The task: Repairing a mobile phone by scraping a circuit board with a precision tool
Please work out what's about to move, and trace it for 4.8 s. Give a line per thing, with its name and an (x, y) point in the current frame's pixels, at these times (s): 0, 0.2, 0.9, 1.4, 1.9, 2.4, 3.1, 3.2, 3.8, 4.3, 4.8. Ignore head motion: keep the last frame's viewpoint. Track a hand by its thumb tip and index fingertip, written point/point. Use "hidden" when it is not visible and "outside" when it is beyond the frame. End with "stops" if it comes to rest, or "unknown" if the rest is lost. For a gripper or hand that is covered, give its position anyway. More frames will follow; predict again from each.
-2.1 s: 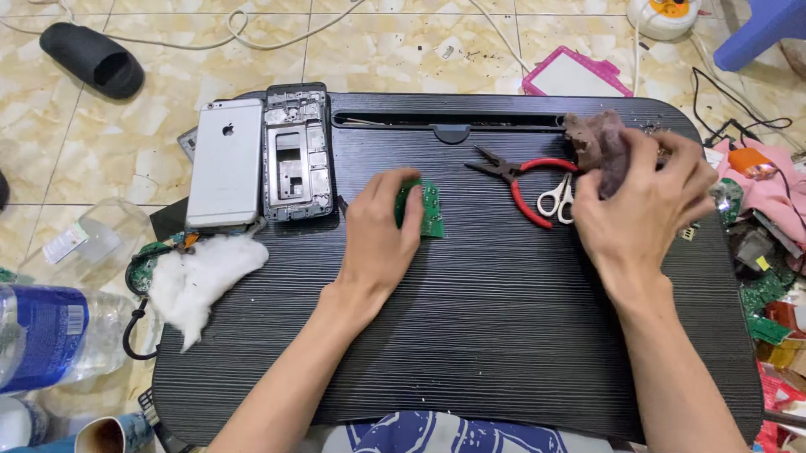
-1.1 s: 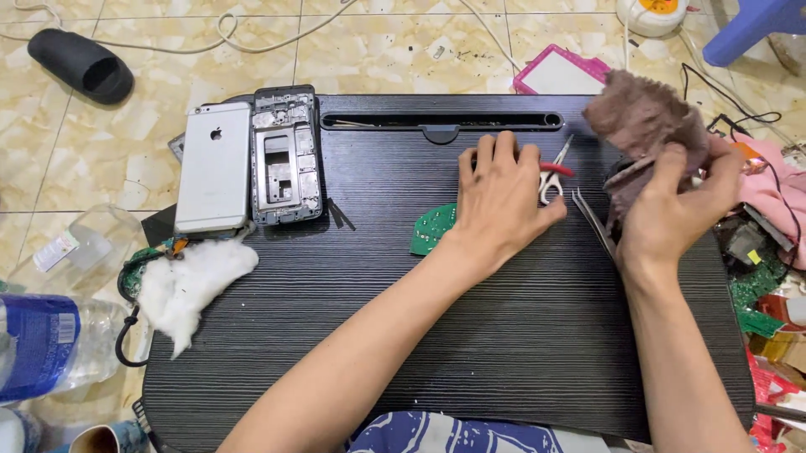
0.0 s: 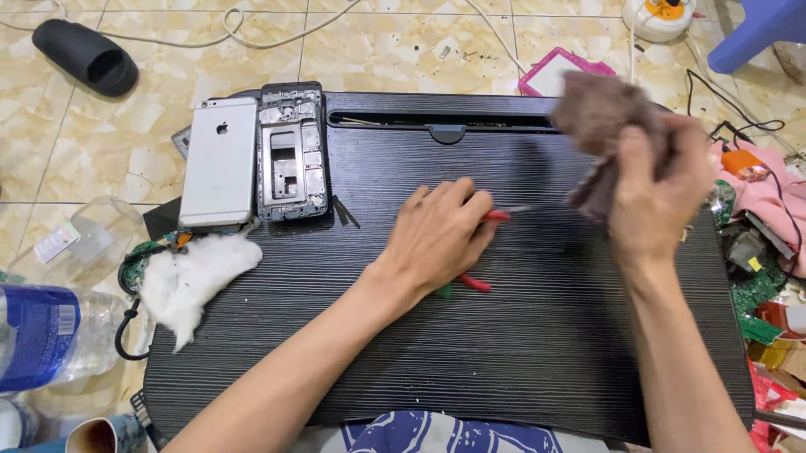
green circuit board: (442, 289) (400, 307) (356, 327) (353, 328) (379, 309) (386, 268) (389, 242) (386, 236) (386, 236) (389, 224) (406, 217)
red-handled pliers: (480, 239) (438, 261) (379, 269) (380, 270) (408, 255) (417, 222) (414, 201) (414, 201) (417, 202) (410, 208) (489, 146)
small white-handled scissors: (506, 211) (463, 242) (387, 251) (383, 252) (418, 233) (422, 202) (428, 162) (428, 161) (399, 145) (378, 150) (378, 150)
mauve cleaning cloth: (607, 132) (463, 162) (455, 163) (365, 147) (562, 160) (531, 137) (597, 159) stops
left hand: (495, 221)/(476, 218) (452, 250)/(437, 241) (389, 253)/(368, 251) (390, 255)/(367, 252) (418, 236)/(399, 234) (434, 206)/(411, 201) (447, 180)/(430, 160) (442, 182)/(428, 155) (387, 149)/(388, 135) (390, 245)/(383, 189) (412, 216)/(394, 209)
right hand: (635, 132)/(646, 127) (496, 137)/(489, 138) (461, 174)/(463, 158) (370, 172)/(360, 159) (577, 149)/(595, 132) (536, 144)/(546, 128) (508, 146)/(520, 119) (474, 174)/(472, 148) (443, 190)/(436, 175) (417, 252)/(411, 189) (484, 179)/(498, 140)

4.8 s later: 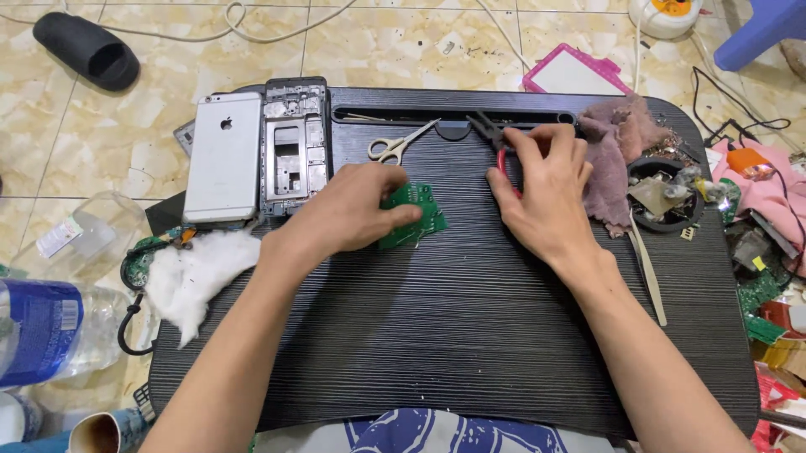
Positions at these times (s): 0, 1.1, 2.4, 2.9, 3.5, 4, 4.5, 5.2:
green circuit board: (414, 214) (435, 159) (427, 161) (424, 160) (421, 163) (421, 164) (418, 161) (427, 161)
metal tweezers: (646, 266) hidden (471, 149) (468, 155) (455, 158) (453, 162) (450, 161) (515, 155)
left hand: (420, 213)/(401, 206) (446, 173)/(431, 131) (434, 169)/(411, 119) (441, 166)/(416, 116) (443, 173)/(422, 119) (450, 188)/(412, 113) (441, 178)/(410, 116) (440, 172)/(421, 120)
right hand: (492, 177)/(507, 137) (615, 203)/(607, 174) (490, 152)/(470, 143) (483, 159)/(472, 150) (475, 156)/(463, 150) (474, 161)/(461, 155) (471, 158)/(455, 150) (521, 157)/(513, 143)

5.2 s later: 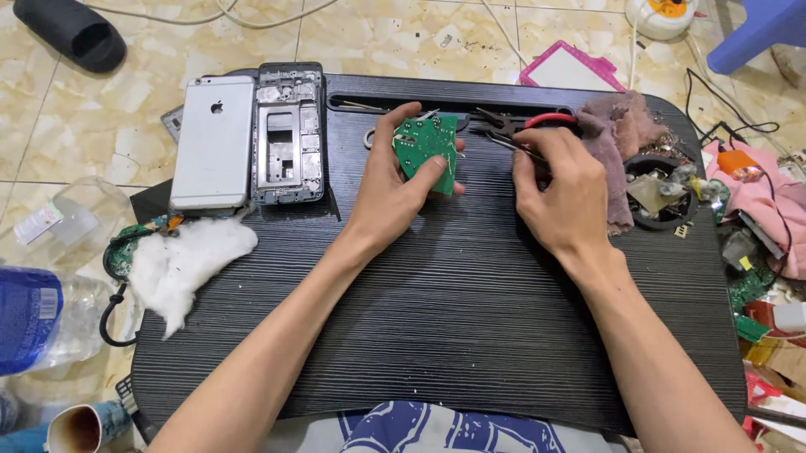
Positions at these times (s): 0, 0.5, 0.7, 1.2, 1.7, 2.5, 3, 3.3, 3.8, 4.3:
metal tweezers: (516, 146) (486, 149) (488, 157) (481, 157) (488, 152) (474, 157) (480, 153) (472, 160) (470, 163) (487, 148)
left hand: (438, 163)/(420, 108) (437, 150)/(428, 115) (428, 145)/(421, 114) (429, 151)/(425, 120) (435, 157)/(439, 124) (431, 153)/(429, 122) (442, 159)/(442, 130) (439, 160)/(435, 133) (431, 155)/(430, 130) (438, 158)/(441, 130)
right hand: (520, 150)/(513, 136) (495, 154)/(485, 144) (490, 161)/(479, 151) (489, 154)/(478, 153) (491, 152)/(484, 149) (480, 157)/(470, 154) (485, 154)/(475, 151) (480, 163)/(473, 166) (479, 163)/(472, 168) (493, 146)/(485, 145)

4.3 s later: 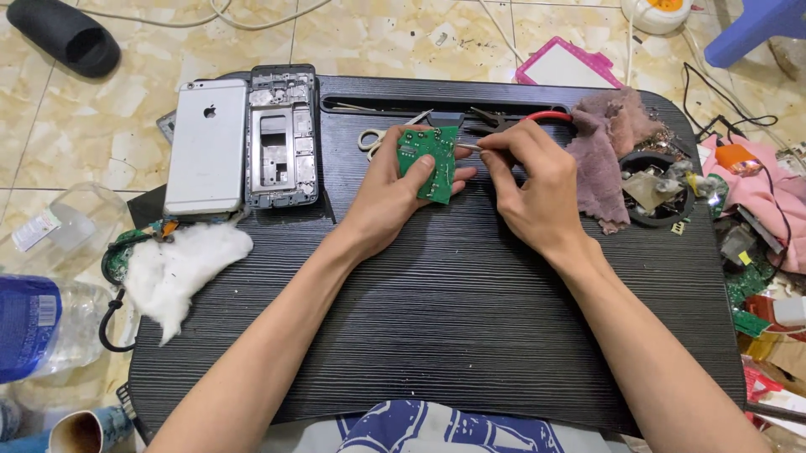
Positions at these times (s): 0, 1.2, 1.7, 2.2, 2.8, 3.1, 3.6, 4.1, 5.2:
green circuit board: (427, 161) (425, 160) (425, 160) (420, 155) (411, 152) (413, 151) stops
metal tweezers: (480, 148) (479, 148) (479, 149) (477, 150) (530, 112) (533, 113) (510, 155) (494, 159) (499, 155)
left hand: (431, 159)/(433, 131) (429, 156)/(429, 130) (429, 156)/(429, 132) (424, 153)/(421, 129) (413, 150)/(408, 127) (414, 147)/(411, 129) (416, 144)/(412, 130) (416, 147)/(412, 126) (415, 148)/(413, 124)
right hand: (485, 146)/(478, 145) (484, 149)/(477, 146) (481, 148)/(475, 145) (484, 149)/(479, 149) (533, 117)/(533, 111) (539, 126)/(540, 117) (490, 170)/(475, 129) (463, 159)/(453, 146) (455, 161)/(463, 151)

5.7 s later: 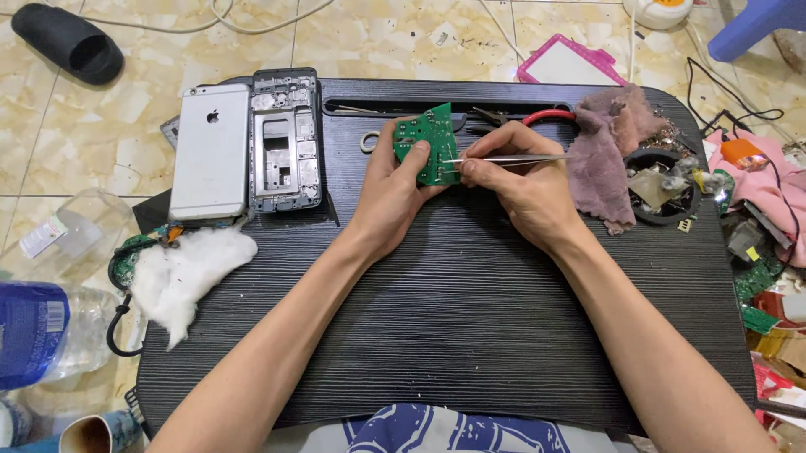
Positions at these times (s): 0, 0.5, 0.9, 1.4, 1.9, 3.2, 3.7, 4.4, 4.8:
left hand: (420, 143)/(421, 124) (429, 151)/(416, 121) (432, 151)/(425, 115) (428, 140)/(427, 102) (431, 139)/(426, 104) (427, 143)/(421, 108) stops

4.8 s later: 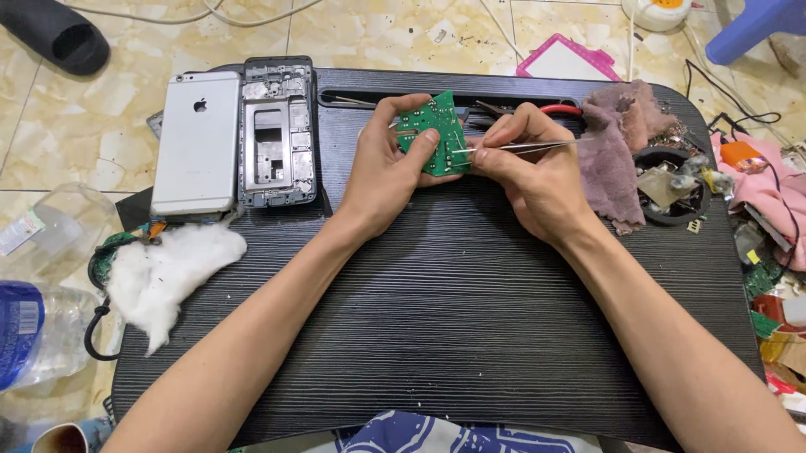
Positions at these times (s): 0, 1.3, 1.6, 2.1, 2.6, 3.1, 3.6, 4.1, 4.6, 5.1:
right hand: (472, 150)/(493, 143) (487, 142)/(503, 134) (480, 149)/(499, 140) (485, 145)/(499, 139) (461, 154)/(480, 146) (462, 148)/(481, 142) (465, 148)/(481, 143) (464, 145)/(482, 142) (461, 154)/(482, 147) (467, 150)/(485, 144)

